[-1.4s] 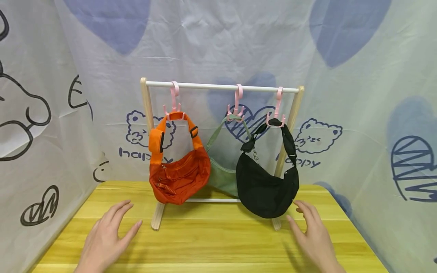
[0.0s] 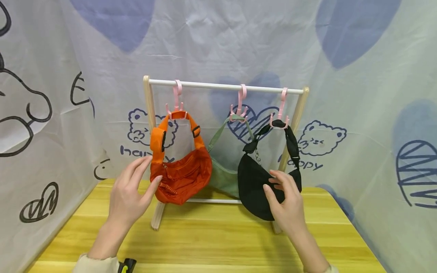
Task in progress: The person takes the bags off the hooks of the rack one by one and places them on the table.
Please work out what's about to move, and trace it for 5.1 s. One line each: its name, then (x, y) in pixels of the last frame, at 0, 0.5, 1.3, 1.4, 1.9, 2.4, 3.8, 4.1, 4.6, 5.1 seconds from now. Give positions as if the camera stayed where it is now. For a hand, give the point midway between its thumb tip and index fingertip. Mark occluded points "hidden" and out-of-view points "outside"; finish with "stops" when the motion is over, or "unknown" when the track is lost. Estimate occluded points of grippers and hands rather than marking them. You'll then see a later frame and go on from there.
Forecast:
left hand: (158, 165) (165, 156) (178, 123) (179, 120) (182, 100) (180, 90) stops
right hand: (263, 176) (251, 164) (224, 145) (221, 143) (212, 132) (204, 127) (189, 118) (189, 118) stops

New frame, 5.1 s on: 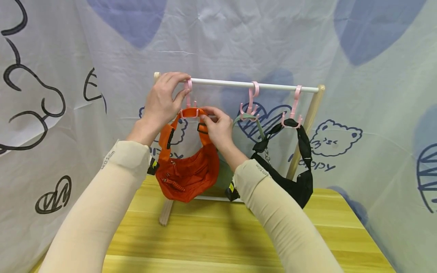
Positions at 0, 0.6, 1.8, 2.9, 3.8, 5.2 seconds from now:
right hand: (200, 113) (201, 111) (201, 105) (200, 103) (198, 102) (194, 104)

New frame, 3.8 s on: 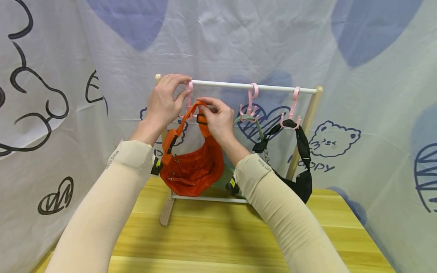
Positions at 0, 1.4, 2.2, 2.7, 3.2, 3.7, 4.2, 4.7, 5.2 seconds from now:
orange waist bag: (192, 171) (187, 174) (200, 182) (206, 184) (214, 187) (213, 188) (216, 190) (214, 193) (209, 199)
left hand: (191, 87) (190, 87) (190, 88) (188, 93) (191, 115) (193, 140) (198, 159) (196, 170) (187, 168)
right hand: (198, 103) (194, 105) (208, 111) (218, 115) (224, 118) (227, 121) (228, 125) (225, 126) (226, 134)

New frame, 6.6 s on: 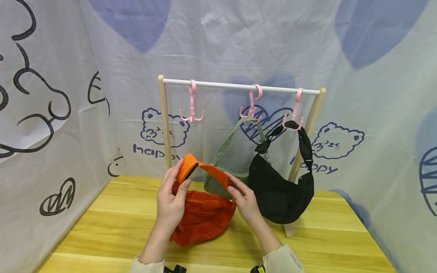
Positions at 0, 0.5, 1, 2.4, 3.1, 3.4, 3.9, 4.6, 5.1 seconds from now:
orange waist bag: (203, 216) (203, 217) (204, 218) (219, 204) (223, 206) (230, 216) (232, 216) (227, 217) (211, 212)
left hand: (187, 168) (185, 167) (181, 166) (187, 172) (187, 177) (194, 186) (198, 203) (190, 201) (173, 191)
right hand: (225, 178) (229, 191) (233, 195) (261, 184) (266, 181) (267, 181) (269, 181) (267, 184) (254, 187)

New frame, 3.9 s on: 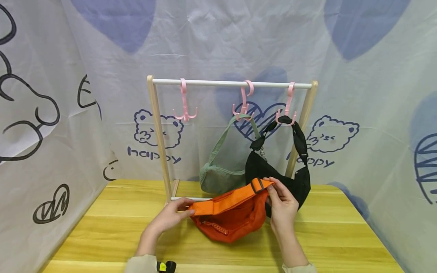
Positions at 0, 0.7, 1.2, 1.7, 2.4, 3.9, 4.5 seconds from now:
orange waist bag: (229, 215) (226, 216) (209, 211) (179, 209) (148, 214) (128, 224) (130, 224)
left hand: (195, 203) (187, 201) (168, 192) (139, 179) (110, 181) (103, 193) (107, 198)
right hand: (265, 178) (263, 181) (251, 184) (226, 187) (193, 195) (172, 208) (172, 209)

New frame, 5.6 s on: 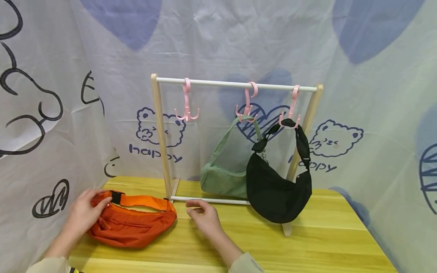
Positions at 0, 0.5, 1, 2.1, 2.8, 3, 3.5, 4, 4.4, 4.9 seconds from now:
left hand: (114, 191) (131, 187) (156, 186) (202, 154) (223, 133) (226, 130) (230, 124) (233, 122) stops
right hand: (187, 203) (204, 198) (232, 191) (276, 141) (259, 105) (257, 97) (250, 91) stops

